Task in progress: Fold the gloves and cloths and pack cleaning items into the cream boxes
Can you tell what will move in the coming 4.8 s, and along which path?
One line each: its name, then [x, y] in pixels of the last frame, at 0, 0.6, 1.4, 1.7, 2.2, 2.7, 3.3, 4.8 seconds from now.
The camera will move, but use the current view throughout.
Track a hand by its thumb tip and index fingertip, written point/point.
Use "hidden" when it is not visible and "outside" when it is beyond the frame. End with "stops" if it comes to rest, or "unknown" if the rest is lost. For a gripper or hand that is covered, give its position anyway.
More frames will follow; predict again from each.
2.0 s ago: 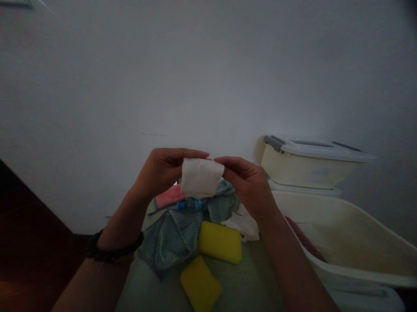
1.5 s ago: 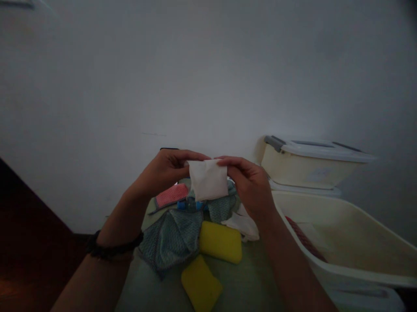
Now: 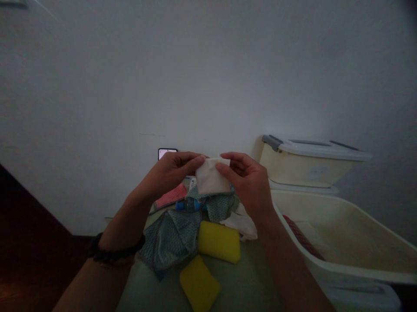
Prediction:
white folded cloth: [212, 177] [211, 179] [211, 175] [211, 176] [216, 171] [226, 167] [314, 187] [272, 228]
cream storage box: [337, 240] [337, 240] [337, 240] [337, 240] [337, 240] [337, 240] [337, 240] [276, 236]
red mesh cup: [302, 237] [302, 237] [302, 237] [302, 237] [302, 237] [302, 237] [302, 237] [247, 236]
left hand: [206, 161]/[212, 162] [209, 171]/[208, 156] [210, 181]/[205, 165] [210, 182]/[205, 162] [221, 181]/[220, 160] [223, 171]/[217, 148] [283, 201]/[263, 194] [229, 218]/[212, 191]
right hand: [219, 165]/[220, 157] [215, 170]/[211, 163] [214, 167]/[210, 160] [214, 169]/[208, 163] [223, 161]/[221, 154] [233, 156]/[227, 150] [325, 176]/[310, 172] [270, 221]/[260, 218]

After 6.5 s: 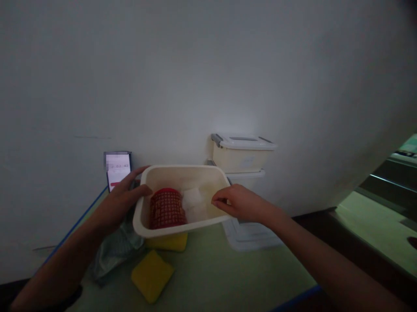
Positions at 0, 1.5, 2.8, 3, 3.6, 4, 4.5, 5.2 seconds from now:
white folded cloth: [197, 203] [188, 201] [187, 220] [189, 210] [192, 207] [192, 208] [191, 207] [189, 207]
cream storage box: [184, 200] [174, 200] [175, 201] [175, 202] [178, 201] [179, 201] [179, 201] [165, 205]
white lid with grey handle: [253, 233] [253, 233] [253, 233] [253, 233] [253, 233] [253, 233] [258, 221] hidden
red mesh cup: [167, 209] [157, 216] [155, 213] [151, 211] [157, 208] [157, 210] [156, 210] [144, 212]
left hand: [154, 187]/[153, 170] [146, 182]/[151, 179] [147, 182]/[151, 180] [147, 183]/[153, 178] [154, 179]/[158, 168] [153, 179]/[157, 168] [155, 182]/[159, 171] [147, 162]/[155, 159]

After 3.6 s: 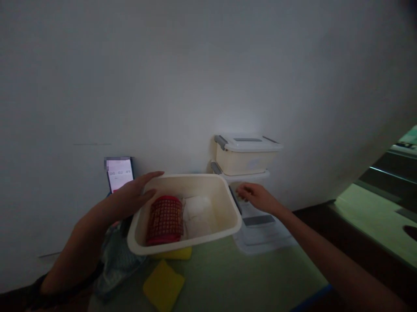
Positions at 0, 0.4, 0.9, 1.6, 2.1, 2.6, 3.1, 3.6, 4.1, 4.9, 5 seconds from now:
cream storage box: [186, 213] [187, 213] [188, 213] [177, 226] stops
white lid with grey handle: [263, 227] [263, 227] [271, 230] [229, 196] [151, 169] [170, 178] [181, 196] [188, 198] [187, 189] [192, 194] [194, 195]
red mesh cup: [165, 220] [164, 222] [164, 222] [153, 229] stops
left hand: [159, 189]/[161, 175] [157, 189]/[160, 175] [160, 192]/[163, 179] [152, 174]/[159, 169] [133, 172]/[142, 160] [127, 171]/[134, 162] [138, 177]/[139, 181] [135, 176]/[144, 171] [152, 187]/[149, 163] [148, 172]/[157, 168] [151, 172]/[158, 167]
right hand: [239, 190]/[237, 196] [254, 222]/[246, 220] [261, 224]/[254, 219] [240, 187]/[234, 181] [202, 155]/[206, 140] [217, 161]/[221, 147] [223, 165]/[219, 162] [218, 173]/[215, 175] [219, 173]/[215, 179] [219, 176]/[218, 183] [219, 176]/[218, 184]

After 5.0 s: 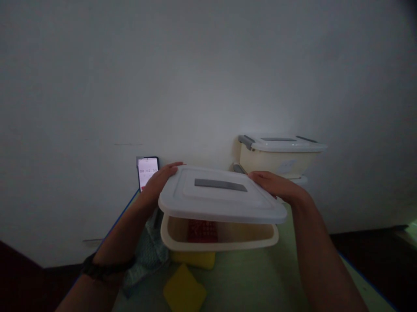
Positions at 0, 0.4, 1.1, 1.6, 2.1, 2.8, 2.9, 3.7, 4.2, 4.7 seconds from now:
white lid with grey handle: [222, 192] [222, 201] [220, 209] [221, 211] [215, 211] [215, 213] [215, 213] [216, 213] [215, 214] [221, 212]
left hand: [178, 167]/[183, 165] [179, 168]/[185, 170] [183, 169]/[191, 171] [187, 172]/[188, 174] [177, 188]/[181, 188] [175, 187]/[181, 181] [171, 188]/[179, 180] [176, 188]/[180, 178] [180, 189]/[181, 179] [186, 182]/[187, 172]
right hand: [246, 177]/[244, 186] [246, 179]/[247, 191] [241, 184]/[250, 198] [240, 185]/[245, 188] [189, 236]/[196, 186] unknown

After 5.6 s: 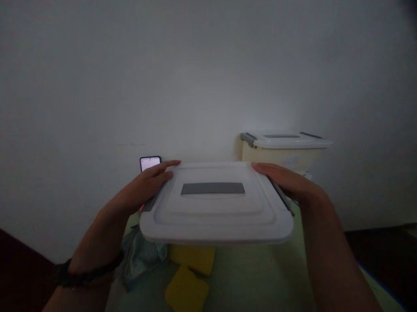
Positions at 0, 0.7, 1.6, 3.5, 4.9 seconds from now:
cream storage box: [216, 242] [184, 230] [188, 239] [194, 222] [323, 248]
white lid with grey handle: [214, 199] [182, 196] [186, 200] [194, 182] [321, 211]
white gloves: hidden [228, 230] [228, 230] [228, 230] [235, 224]
left hand: [175, 170]/[179, 164] [156, 172]/[160, 165] [186, 202]/[188, 188] [154, 162]/[167, 166] [246, 220]/[256, 214]
right hand: [249, 165]/[244, 177] [228, 172]/[222, 176] [232, 180]/[223, 178] [240, 158]/[233, 157] [335, 194]/[332, 202]

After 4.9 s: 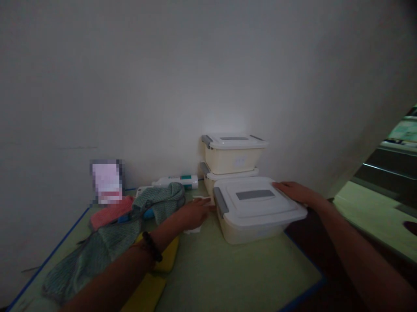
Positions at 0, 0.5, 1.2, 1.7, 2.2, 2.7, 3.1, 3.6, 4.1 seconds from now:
cream storage box: [256, 227] [248, 231] [248, 231] [248, 231] [248, 231] [248, 231] [251, 222] [238, 197] [228, 185]
white lid with grey handle: [257, 199] [248, 201] [248, 201] [248, 201] [248, 201] [248, 201] [251, 211] [238, 187] [228, 176]
cream lidded box with label: [233, 153] [233, 153] [233, 153] [235, 151] [248, 113] [273, 129] [276, 132] [253, 125] [239, 123]
cream lidded box with label: [218, 179] [218, 179] [218, 179] [241, 163] [282, 107] hidden [282, 173] [259, 155] [245, 146]
right hand: [271, 184]/[271, 191] [264, 184]/[263, 191] [254, 167]/[258, 163] [248, 167]/[247, 163] [270, 133]/[262, 136] [309, 151]/[287, 159] [313, 176]/[292, 165] [278, 161]/[264, 162] [247, 155]/[243, 156]

